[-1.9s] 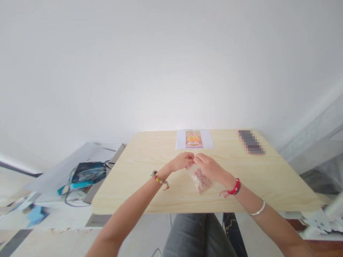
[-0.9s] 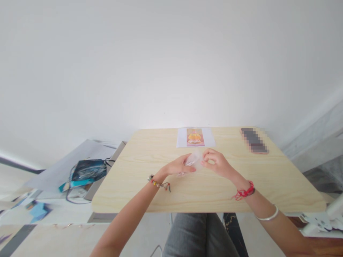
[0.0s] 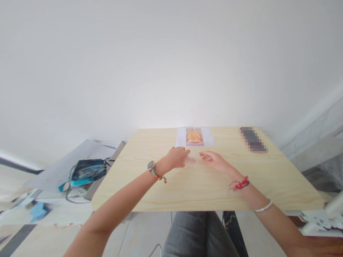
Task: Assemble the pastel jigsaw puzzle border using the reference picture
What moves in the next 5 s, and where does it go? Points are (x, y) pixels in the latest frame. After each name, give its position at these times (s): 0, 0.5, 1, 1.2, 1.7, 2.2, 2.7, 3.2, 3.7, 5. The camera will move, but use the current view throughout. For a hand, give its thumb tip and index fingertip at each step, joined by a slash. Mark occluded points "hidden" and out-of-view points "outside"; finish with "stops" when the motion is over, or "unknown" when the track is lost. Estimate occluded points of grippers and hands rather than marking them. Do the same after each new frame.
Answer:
small clear plastic bag: (192, 157) (192, 155) (191, 154) (190, 154) (191, 154) (190, 152) (190, 152) (188, 149) (193, 159) (202, 192)
bunch of pastel jigsaw pieces: (189, 158) (190, 156) (196, 158) (197, 160) (198, 162) (195, 162) stops
left hand: (183, 164)/(189, 155) (181, 158)/(191, 152) (180, 154)/(191, 148) (179, 153)/(191, 147) (176, 152)/(190, 146) (177, 151)/(191, 144) (178, 152)/(192, 148) (177, 152)/(189, 140) (197, 161)/(190, 148) (202, 173)/(200, 178)
right hand: (203, 161)/(199, 154) (210, 159)/(208, 160) (211, 159)/(210, 160) (210, 159)/(210, 161) (209, 158)/(208, 160) (209, 156)/(208, 159) (207, 157)/(207, 160) (207, 155)/(206, 157) (203, 159)/(205, 163) (202, 176)/(204, 180)

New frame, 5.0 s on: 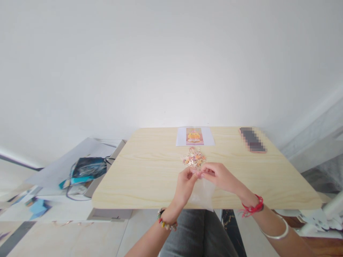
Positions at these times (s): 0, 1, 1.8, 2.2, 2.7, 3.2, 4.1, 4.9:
small clear plastic bag: (202, 191) (193, 187) (191, 164) (192, 162) (147, 145) (147, 135) stops
left hand: (202, 172)/(200, 177) (188, 173)/(187, 175) (188, 169)/(187, 166) (188, 169)/(186, 165) (151, 142)/(148, 140) (147, 138)/(140, 135) (190, 168)/(192, 167) (181, 159)/(182, 159)
right hand: (202, 175)/(204, 178) (204, 173)/(205, 176) (197, 167)/(197, 162) (196, 169)/(195, 166) (205, 165)/(203, 163) (209, 162)/(206, 159) (212, 162)/(212, 168) (210, 162)/(208, 161)

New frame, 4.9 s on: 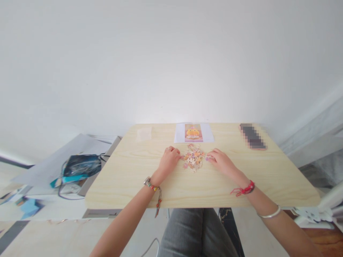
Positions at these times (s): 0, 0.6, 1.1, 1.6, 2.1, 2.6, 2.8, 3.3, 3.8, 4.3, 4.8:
purple jigsaw piece: (208, 159) (208, 159) (208, 159) (208, 159) (208, 159) (208, 159) (208, 159) (208, 159) (208, 159) (210, 160) (209, 148)
left hand: (179, 156)/(180, 156) (177, 156)/(178, 159) (178, 153)/(181, 154) (201, 157)/(202, 156) (175, 151)/(176, 151) (177, 150)/(179, 151) (177, 151)/(179, 150) (175, 159)/(179, 157) (199, 159)/(203, 156) (204, 157)/(205, 160) (205, 148)/(205, 150)
right hand: (209, 159)/(207, 159) (199, 148)/(198, 149) (205, 150)/(204, 152) (202, 156)/(202, 155) (179, 152)/(180, 153) (188, 145)/(187, 147) (197, 150)/(195, 152) (180, 158)/(181, 158) (209, 148)/(206, 148) (210, 161)/(209, 160) (209, 148)/(209, 149)

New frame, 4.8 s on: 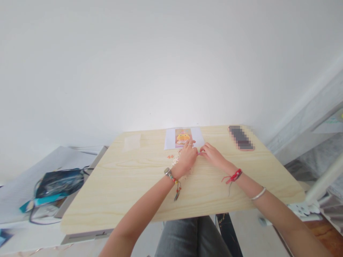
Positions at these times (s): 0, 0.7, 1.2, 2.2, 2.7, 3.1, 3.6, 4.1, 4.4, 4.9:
left hand: (196, 153)/(197, 155) (165, 173)/(167, 169) (171, 167)/(172, 168) (167, 159)/(168, 161) (171, 165)/(174, 163) (173, 163)/(176, 165) (175, 158)/(177, 159) (184, 155)/(185, 157) (195, 153)/(194, 154) (181, 165)/(183, 164)
right hand: (200, 153)/(200, 154) (190, 164)/(187, 166) (176, 164)/(177, 167) (172, 156)/(174, 159) (180, 159)/(180, 162) (182, 159)/(181, 162) (182, 152)/(182, 156) (192, 152)/(190, 156) (202, 150)/(201, 153) (202, 154)/(200, 156)

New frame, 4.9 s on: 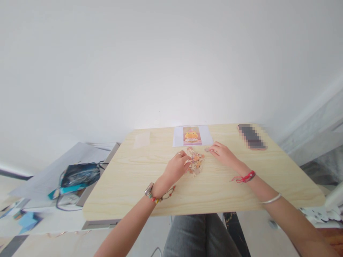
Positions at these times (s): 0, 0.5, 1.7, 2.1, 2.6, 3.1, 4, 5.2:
left hand: (189, 162)/(192, 161) (193, 172)/(196, 171) (186, 161)/(188, 157) (186, 166)/(189, 162) (187, 157)/(188, 156) (197, 154)/(197, 154) (183, 160)/(185, 157) (196, 156)/(198, 153)
right hand: (210, 152)/(208, 154) (198, 173)/(197, 171) (213, 152)/(212, 150) (199, 156)/(198, 157) (198, 154)/(197, 155) (205, 154)/(204, 154) (205, 153)/(203, 153) (212, 153)/(213, 154)

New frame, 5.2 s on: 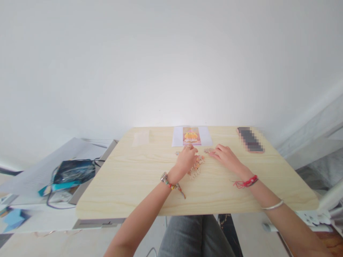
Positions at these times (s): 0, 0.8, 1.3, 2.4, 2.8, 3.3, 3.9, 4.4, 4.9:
left hand: (196, 156)/(198, 154) (180, 155)/(183, 154) (187, 151)/(188, 151) (184, 150)/(185, 150) (186, 150)/(187, 149) (192, 146)/(192, 150) (185, 151)/(186, 149) (173, 156)/(174, 154) (183, 151)/(184, 149)
right hand: (212, 154)/(212, 155) (191, 151)/(190, 151) (189, 151)/(188, 150) (200, 151)/(198, 151) (191, 152)/(191, 153) (197, 145)/(195, 144) (190, 150)/(187, 148) (177, 155)/(178, 155) (191, 150)/(189, 149)

